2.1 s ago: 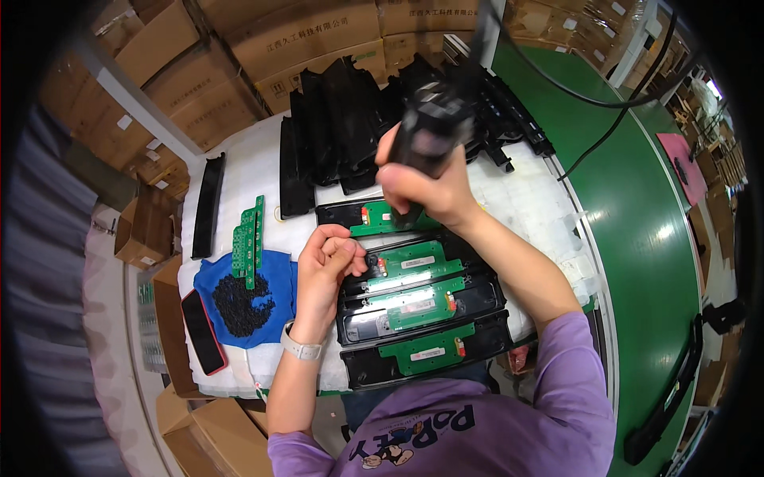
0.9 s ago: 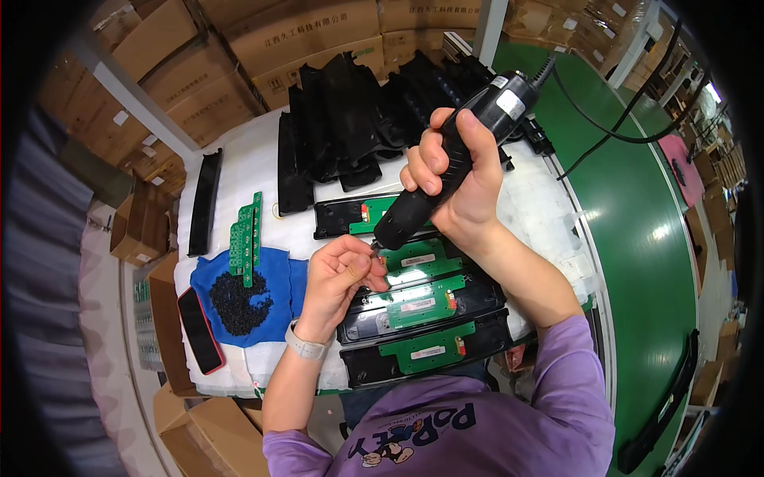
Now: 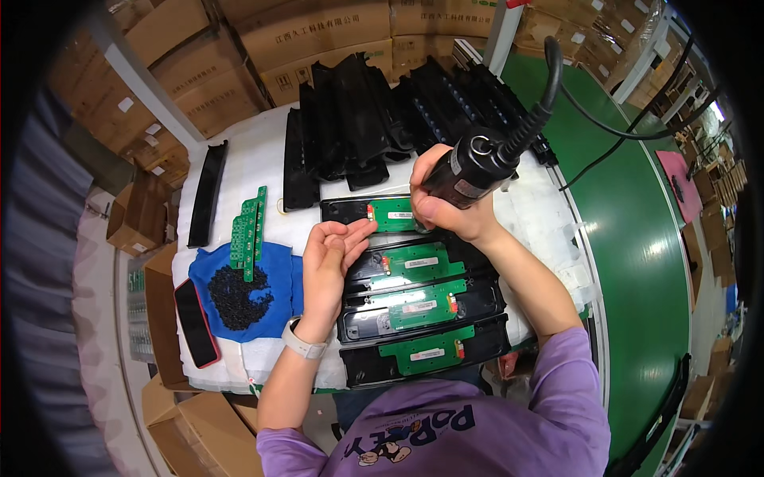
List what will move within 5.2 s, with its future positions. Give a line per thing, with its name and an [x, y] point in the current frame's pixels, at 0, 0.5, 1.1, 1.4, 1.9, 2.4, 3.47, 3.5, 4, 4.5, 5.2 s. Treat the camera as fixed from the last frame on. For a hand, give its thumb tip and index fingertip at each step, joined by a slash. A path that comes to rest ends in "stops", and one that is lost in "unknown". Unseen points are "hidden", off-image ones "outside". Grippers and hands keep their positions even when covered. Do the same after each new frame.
black corded electric screwdriver: [463, 174] [416, 193] [506, 165] [502, 166] [498, 167] [487, 163] [471, 174] [471, 174] [510, 177] [501, 181] [491, 186]
left hand: [341, 231]/[348, 227] [335, 229]/[348, 234] [361, 239]/[366, 253] [372, 249]/[367, 254] [377, 256]/[381, 263] [377, 251]/[387, 254] [343, 230]/[356, 224] [344, 229]/[356, 223] [366, 239]/[366, 242] [391, 268]/[387, 263] [389, 264]/[389, 266]
right hand: [416, 201]/[420, 176] [385, 228]/[396, 198] [489, 155]/[462, 147] [494, 147]/[463, 142] [493, 145]/[461, 143] [494, 133]/[463, 136] [433, 203]/[443, 185] [431, 207]/[442, 185] [529, 154]/[494, 147] [524, 145]/[492, 143] [496, 156]/[472, 156]

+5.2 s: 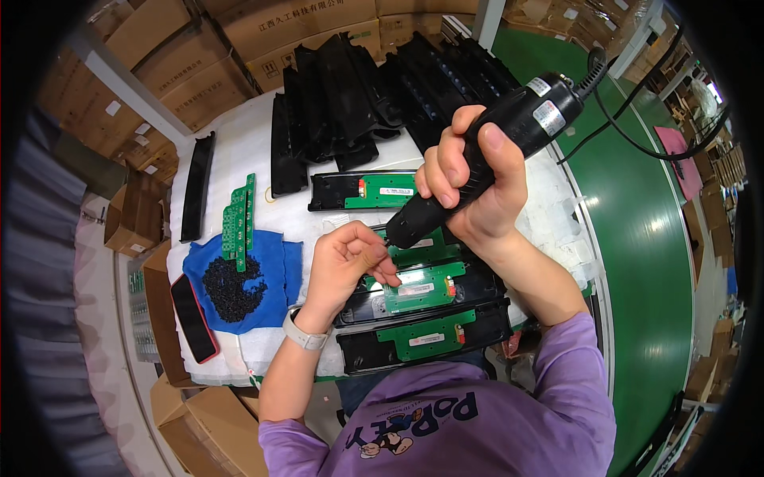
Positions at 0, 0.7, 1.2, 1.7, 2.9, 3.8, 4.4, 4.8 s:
black corded electric screwdriver: [486, 157] [446, 150] [423, 158] [574, 212] [592, 339] [640, 338] [606, 304] [590, 191]
left hand: [383, 245]/[383, 247] [400, 261]/[393, 242] [399, 259]/[394, 243] [375, 231]/[367, 205] [436, 375]/[437, 311] [235, 286]/[224, 293] [234, 256]/[243, 254] [355, 214]/[371, 213]
right hand: [489, 125]/[463, 126] [405, 179]/[406, 162] [379, 201]/[393, 190] [635, 288]/[585, 255] [654, 361]/[655, 367] [642, 408]/[649, 379] [631, 372]/[626, 283] [637, 203]/[559, 105]

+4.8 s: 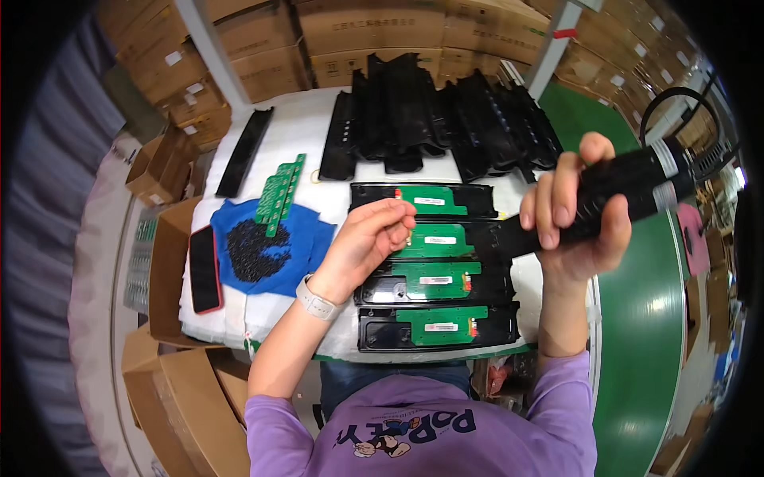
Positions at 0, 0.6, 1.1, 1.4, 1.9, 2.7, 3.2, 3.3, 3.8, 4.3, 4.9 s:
black corded electric screwdriver: [597, 200] [554, 177] [543, 180] [540, 179] [517, 157] [500, 159] [546, 178] [543, 178] [530, 184] [486, 181] [460, 187]
left hand: [396, 206]/[410, 209] [430, 249]/[435, 243] [428, 255]/[433, 249] [427, 254]/[433, 260] [397, 221]/[397, 219] [390, 210]/[395, 226] [417, 240]/[417, 243] [419, 246]/[418, 246] [420, 256]/[418, 249] [359, 206]/[370, 198] [382, 211]/[388, 211]
right hand: [630, 210]/[582, 138] [587, 174]/[550, 139] [566, 171]/[532, 142] [556, 149]/[532, 134] [486, 159]/[485, 146] [462, 170]/[471, 171] [570, 155]/[542, 137] [568, 154]/[539, 137] [541, 154]/[513, 143] [436, 199]/[442, 179] [411, 216]/[423, 200]

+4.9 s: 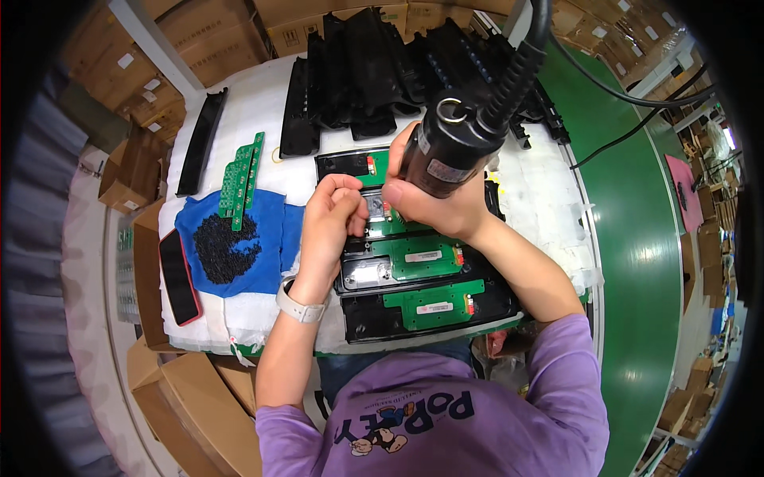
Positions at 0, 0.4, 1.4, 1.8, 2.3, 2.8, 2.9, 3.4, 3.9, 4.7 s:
black corded electric screwdriver: [442, 155] [436, 173] [538, 126] [523, 125] [478, 175] [388, 219] [388, 209] [530, 125] [558, 129] [537, 125]
left hand: [353, 187]/[361, 185] [375, 198]/[374, 200] [379, 213]/[373, 215] [349, 188]/[365, 195] [333, 178]/[347, 177] [328, 188]/[337, 184] [334, 188]/[337, 180] [353, 188]/[361, 198] [367, 201]/[371, 202] [367, 223]/[356, 217]
right hand: [385, 196]/[397, 175] [381, 215]/[387, 188] [516, 109]/[497, 101] [502, 105]/[480, 103] [415, 221]/[415, 176] [374, 263]/[372, 219] [374, 258]/[375, 214] [490, 149]/[480, 137] [538, 116]/[521, 112] [526, 112]/[503, 125]

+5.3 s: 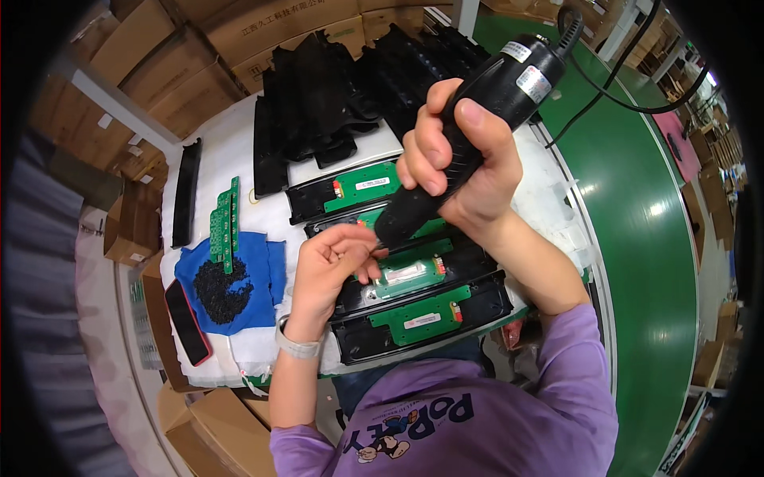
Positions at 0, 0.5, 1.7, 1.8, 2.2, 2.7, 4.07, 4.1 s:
black corded electric screwdriver: [469, 141] [443, 142] [480, 139] [478, 139] [479, 145] [492, 186] [520, 168] [523, 169]
left hand: [359, 238]/[368, 234] [301, 214]/[313, 207] [371, 241]/[370, 243] [371, 241]/[369, 243] [362, 232]/[368, 232] [312, 218]/[323, 209] [352, 236]/[358, 228] [357, 238]/[362, 231]
right hand: [470, 104]/[432, 105] [394, 183]/[397, 158] [493, 105]/[455, 92] [498, 108]/[449, 96] [490, 113]/[446, 109] [427, 225]/[431, 190] [501, 186]/[478, 179] [505, 184]/[480, 178]

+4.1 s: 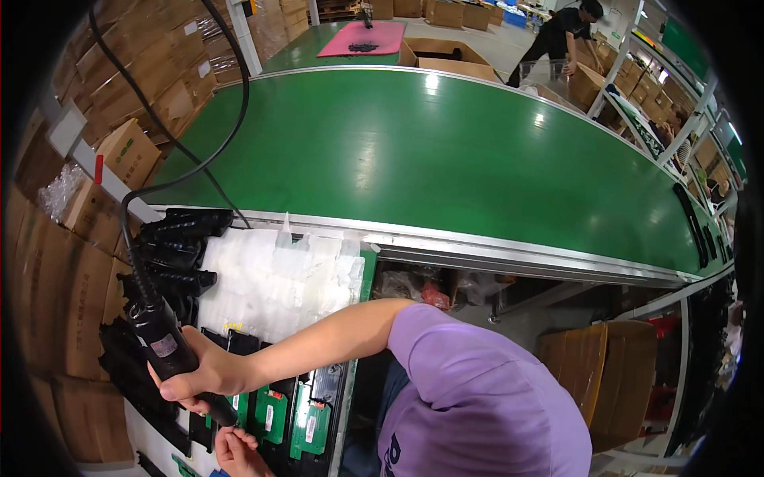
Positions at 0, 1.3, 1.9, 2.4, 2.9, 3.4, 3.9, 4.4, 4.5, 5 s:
black corded electric screwdriver: [177, 360] [186, 348] [184, 344] [184, 297] [187, 281] [184, 284] [184, 292] [183, 290] [181, 290] [182, 297]
left hand: [228, 435]/[229, 426] [243, 441]/[235, 435] [231, 443]/[230, 432] outside [318, 466]/outside [334, 435]/[408, 446] [376, 420]/[467, 423] [309, 390]/[355, 422] [274, 390]/[285, 398] [191, 422]/[184, 414]
right hand: [168, 398]/[175, 390] [162, 353]/[171, 360] [160, 344]/[171, 357] [160, 285]/[172, 301] [162, 271]/[174, 291] [160, 276]/[167, 292] [160, 285]/[170, 306] [161, 280]/[171, 301] [161, 280]/[170, 299] [160, 291]/[172, 312]

